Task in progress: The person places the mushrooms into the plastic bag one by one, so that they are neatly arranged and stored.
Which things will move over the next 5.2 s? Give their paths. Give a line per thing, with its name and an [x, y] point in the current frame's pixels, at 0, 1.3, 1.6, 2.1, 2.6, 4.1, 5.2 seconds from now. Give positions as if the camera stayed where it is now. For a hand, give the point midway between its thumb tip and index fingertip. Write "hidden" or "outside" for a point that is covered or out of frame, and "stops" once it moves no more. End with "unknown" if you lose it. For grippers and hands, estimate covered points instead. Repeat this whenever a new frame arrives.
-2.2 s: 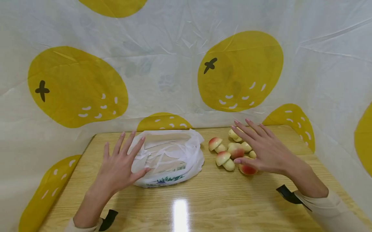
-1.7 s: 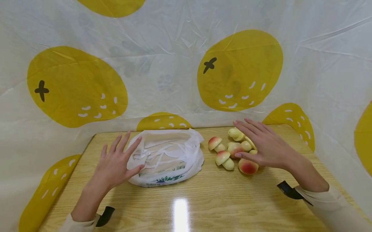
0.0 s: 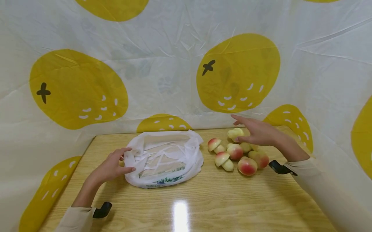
red-capped yellow toy mushroom: [235, 135] [235, 135] [236, 134] [235, 135] [233, 135] [232, 131] [228, 129]

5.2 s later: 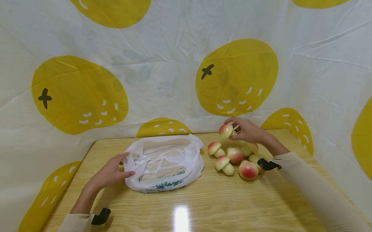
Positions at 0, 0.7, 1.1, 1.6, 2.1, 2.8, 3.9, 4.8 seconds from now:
red-capped yellow toy mushroom: [227, 132] [222, 130] [218, 131] [210, 130] [203, 133] [190, 136] [177, 139] [165, 143]
right hand: [230, 132] [225, 131] [221, 132] [214, 132] [206, 133] [194, 137] [178, 141] [166, 144]

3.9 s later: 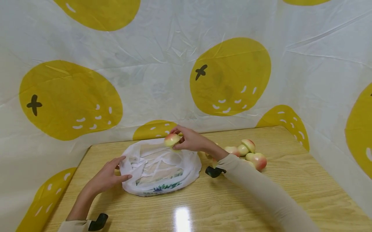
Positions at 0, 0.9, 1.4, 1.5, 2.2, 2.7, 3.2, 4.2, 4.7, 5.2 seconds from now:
red-capped yellow toy mushroom: [173, 141] [160, 145] [154, 150] [152, 151] [145, 155] [144, 157] [143, 156] [145, 156] [148, 156] [150, 156]
right hand: [174, 142] [162, 146] [154, 150] [153, 151] [146, 154] [146, 156] [144, 155] [148, 152] [153, 153] [155, 154]

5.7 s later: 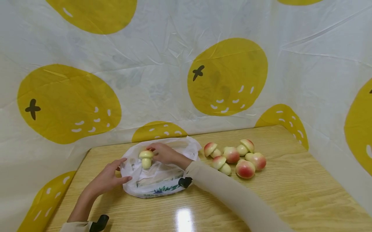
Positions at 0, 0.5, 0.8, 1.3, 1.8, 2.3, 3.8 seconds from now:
right hand: [151, 155] [152, 154] [155, 154] [164, 155] [179, 156] [195, 153] [215, 148]

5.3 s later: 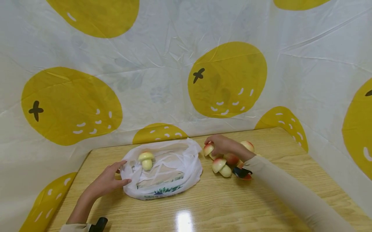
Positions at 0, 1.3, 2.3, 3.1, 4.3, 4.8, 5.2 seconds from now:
red-capped yellow toy mushroom: [210, 151] [204, 140] [192, 139] [177, 144] [165, 150] [163, 152] [160, 155]
right hand: [213, 150] [204, 141] [192, 139] [177, 145] [165, 149] [163, 151] [161, 153]

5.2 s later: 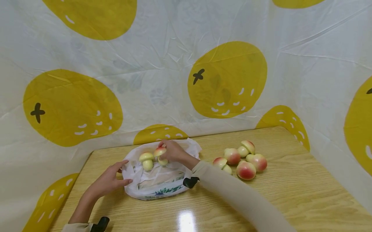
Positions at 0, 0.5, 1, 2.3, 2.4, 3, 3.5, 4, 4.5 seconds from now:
right hand: [162, 154] [162, 153] [163, 153] [180, 151] [183, 150] [200, 153] [214, 159] [222, 164] [221, 168]

